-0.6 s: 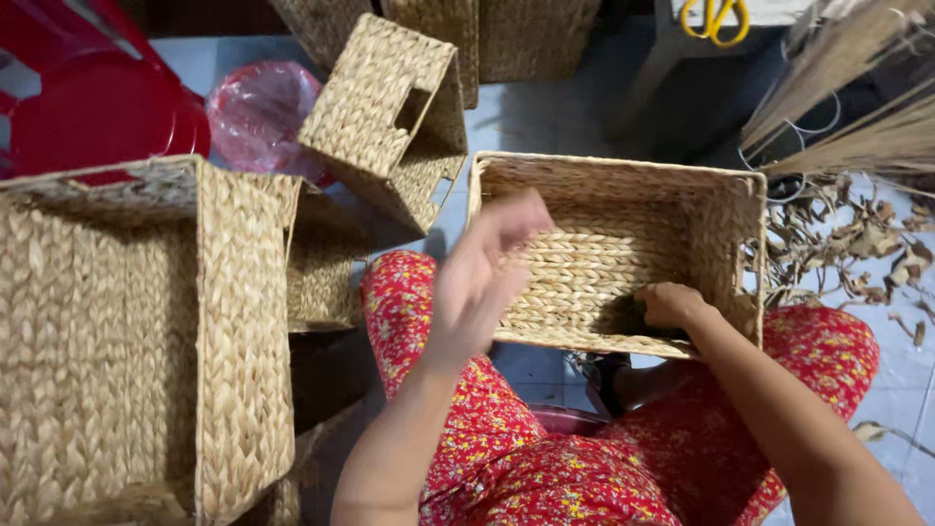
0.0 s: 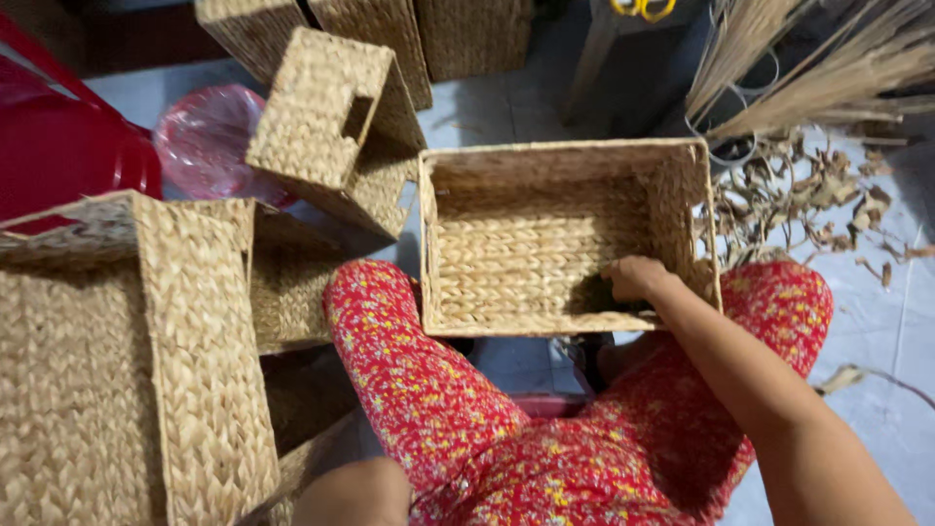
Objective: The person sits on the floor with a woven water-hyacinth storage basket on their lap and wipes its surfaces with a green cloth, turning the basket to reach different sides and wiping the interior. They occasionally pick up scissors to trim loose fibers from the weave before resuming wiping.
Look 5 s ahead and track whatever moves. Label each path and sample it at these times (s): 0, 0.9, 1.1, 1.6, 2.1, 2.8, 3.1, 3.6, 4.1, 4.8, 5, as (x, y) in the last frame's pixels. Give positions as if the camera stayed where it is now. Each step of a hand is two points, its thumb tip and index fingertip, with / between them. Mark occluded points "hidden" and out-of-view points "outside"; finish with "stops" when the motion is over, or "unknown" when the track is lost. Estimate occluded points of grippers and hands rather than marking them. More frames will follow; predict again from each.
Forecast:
green cloth: (596, 294) (482, 232) (585, 219) (504, 231) (601, 229) (570, 249) (612, 284) (516, 304) (498, 305) (603, 279) (492, 222)
left hand: (495, 511)/(559, 480) (421, 236)/(403, 169) (428, 236)/(405, 166) (429, 230)/(404, 163) (429, 231)/(406, 163) (428, 235)/(405, 168) (431, 233)/(405, 164) stops
right hand: (618, 292)/(598, 278) (514, 234)/(489, 216) (607, 224)/(597, 200) (465, 269)/(450, 228) (611, 241)/(601, 206) (578, 275)/(556, 264) (586, 292)/(584, 286) (531, 321)/(513, 309) (487, 314)/(484, 298) (569, 242)/(579, 221) (464, 241)/(450, 211)

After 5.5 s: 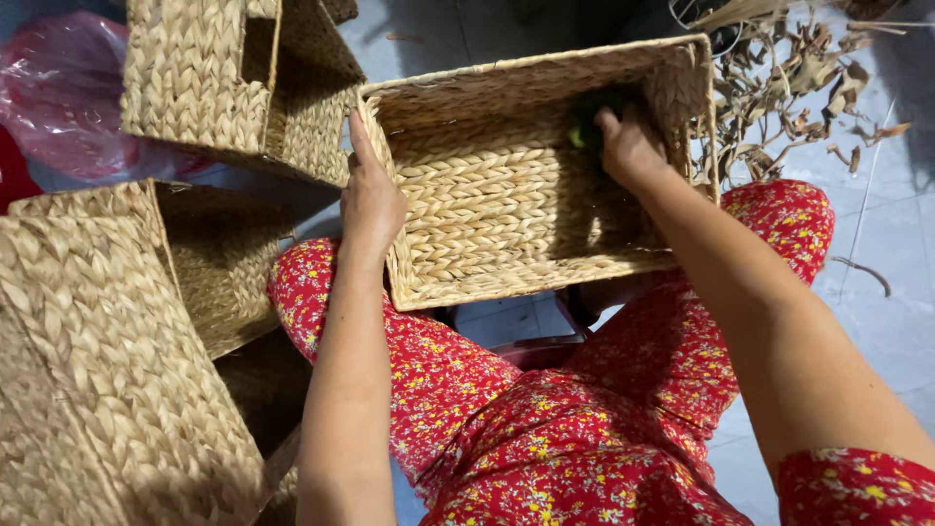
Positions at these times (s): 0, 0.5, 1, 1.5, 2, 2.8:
green cloth: (596, 124) (437, 253) (600, 219) (432, 272) (530, 244) (623, 245)
right hand: (593, 125)/(591, 112) (416, 260)/(408, 233) (602, 245)/(603, 233) (437, 288)/(420, 273) (539, 262)/(531, 245) (626, 296)/(610, 253)

